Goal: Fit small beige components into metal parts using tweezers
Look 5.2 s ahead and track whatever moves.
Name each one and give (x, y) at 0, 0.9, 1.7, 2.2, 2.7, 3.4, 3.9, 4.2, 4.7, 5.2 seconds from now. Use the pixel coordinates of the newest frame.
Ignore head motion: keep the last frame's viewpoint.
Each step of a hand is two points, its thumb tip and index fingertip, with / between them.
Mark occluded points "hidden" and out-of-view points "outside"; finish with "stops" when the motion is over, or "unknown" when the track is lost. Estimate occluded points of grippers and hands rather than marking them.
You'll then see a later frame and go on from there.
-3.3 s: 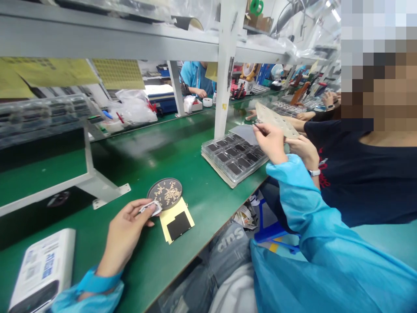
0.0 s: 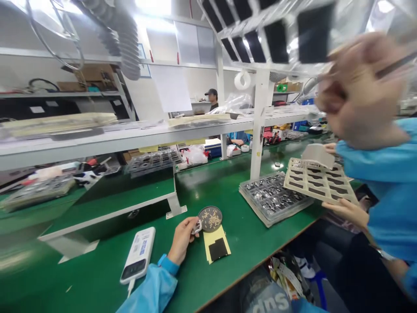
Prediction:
black tweezers: hidden (230, 108) (245, 160) (251, 183) (240, 194) (216, 216) stops
small white and metal module: (197, 228) (198, 229) (201, 228) (204, 230) (205, 226) (205, 224) (205, 222) stops
small shiny metal piece: hidden hidden hidden hidden (230, 195) (207, 222) (207, 222) (207, 220) (207, 219) hidden
left hand: (200, 217)/(200, 222) (201, 217)/(201, 223) (205, 219)/(204, 223) (207, 218)/(208, 225) (203, 221)/(206, 220) (200, 219)/(204, 218) (205, 223)/(206, 215) (207, 225)/(206, 215) stops

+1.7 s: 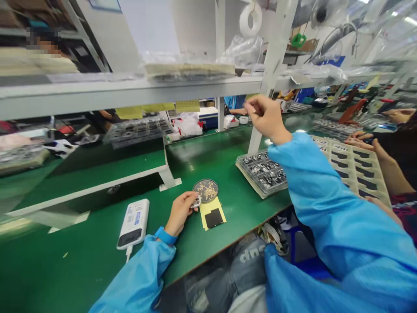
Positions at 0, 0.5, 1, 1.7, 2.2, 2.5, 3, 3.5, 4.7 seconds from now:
black tweezers: (245, 133) (248, 157) (236, 168) (212, 190) (210, 190) (210, 188) (212, 189) (211, 191) (210, 182)
small white and metal module: (196, 202) (199, 204) (201, 200) (201, 199) (201, 197) (202, 196) (202, 195) (202, 196) (201, 192)
small shiny metal piece: hidden hidden (227, 169) (202, 196) (202, 195) (202, 194) (202, 193) hidden hidden
left hand: (200, 193)/(199, 196) (202, 193)/(203, 198) (197, 195)/(201, 194) (195, 193)/(199, 192) (200, 197)/(201, 189) (202, 199)/(201, 189) (202, 199)/(199, 189) (204, 197)/(201, 191) (203, 192)/(201, 187)
right hand: (246, 111)/(243, 107) (245, 162)/(247, 159) (225, 170)/(228, 166) (204, 198)/(207, 200) (203, 199)/(210, 202) (203, 196)/(212, 201) (203, 196)/(210, 194) (199, 198)/(205, 198) (199, 190)/(204, 192)

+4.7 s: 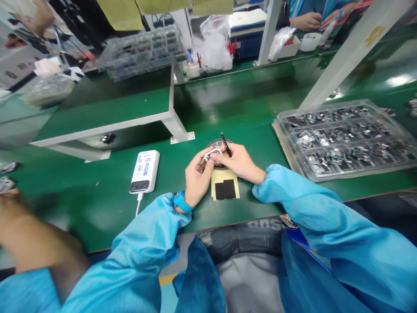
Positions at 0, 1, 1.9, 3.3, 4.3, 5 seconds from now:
black tweezers: (226, 145) (230, 145) (224, 159) (233, 140) (231, 139) (237, 144)
small white and metal module: (213, 155) (216, 160) (212, 162) (205, 111) stops
left hand: (215, 158)/(213, 149) (216, 162)/(218, 152) (216, 165)/(219, 155) (214, 127)/(214, 123) (212, 129)/(210, 121) (212, 133)/(215, 128)
right hand: (208, 156)/(216, 156) (219, 150)/(219, 151) (220, 160)/(218, 159) (230, 143)/(227, 141) (229, 143)/(227, 140) (229, 147)/(228, 144)

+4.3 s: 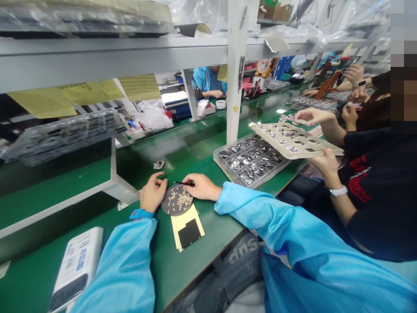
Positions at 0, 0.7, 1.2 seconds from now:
black tweezers: (185, 183) (191, 186) (178, 189)

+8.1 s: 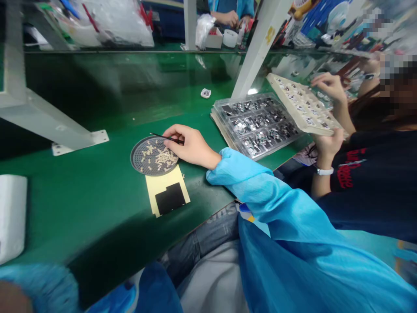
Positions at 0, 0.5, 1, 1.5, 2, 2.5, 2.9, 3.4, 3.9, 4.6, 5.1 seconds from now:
black tweezers: (173, 139) (184, 120) (182, 131) (170, 143) (171, 161) (168, 160) (167, 162) (167, 167) (168, 167) (166, 164) (167, 164)
small white and metal module: (206, 93) (206, 93) (191, 96) (124, 167) (150, 195) stops
right hand: (166, 141)/(164, 139) (176, 116)/(172, 128) (172, 124)/(167, 138) (152, 155)/(161, 153) (163, 175)/(167, 168) (155, 175)/(160, 169) (156, 179)/(156, 175) (155, 182)/(155, 179) (157, 182)/(156, 180) (157, 178)/(159, 173) (155, 175)/(158, 173)

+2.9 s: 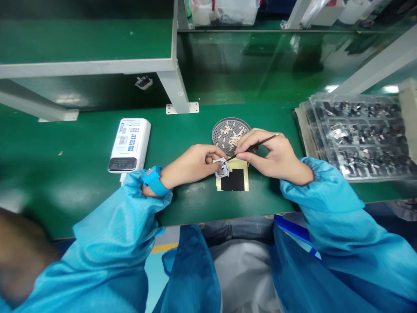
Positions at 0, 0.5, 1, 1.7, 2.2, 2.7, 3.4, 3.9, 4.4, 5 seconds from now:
black tweezers: (254, 146) (253, 150) (252, 151) (249, 147) (249, 147) (248, 148) (248, 146) (246, 149) (270, 162) (340, 132)
small white and metal module: (222, 168) (221, 168) (222, 168) (221, 169) (221, 169) (221, 169) (221, 167) (221, 167) (220, 159) (228, 163)
left hand: (225, 166)/(227, 161) (224, 166)/(227, 161) (224, 166)/(227, 161) (224, 165)/(227, 162) (223, 166)/(226, 162) (224, 168)/(227, 162) (225, 168)/(227, 160) (225, 168)/(227, 160) (225, 156)/(224, 148) (237, 161)/(232, 156)
right hand: (238, 157)/(239, 154) (237, 160)/(238, 157) (237, 161)/(237, 158) (235, 156)/(239, 153) (234, 154)/(238, 152) (234, 157)/(237, 155) (236, 157)/(238, 154) (236, 158)/(237, 153) (265, 175)/(260, 166) (330, 133)/(335, 134)

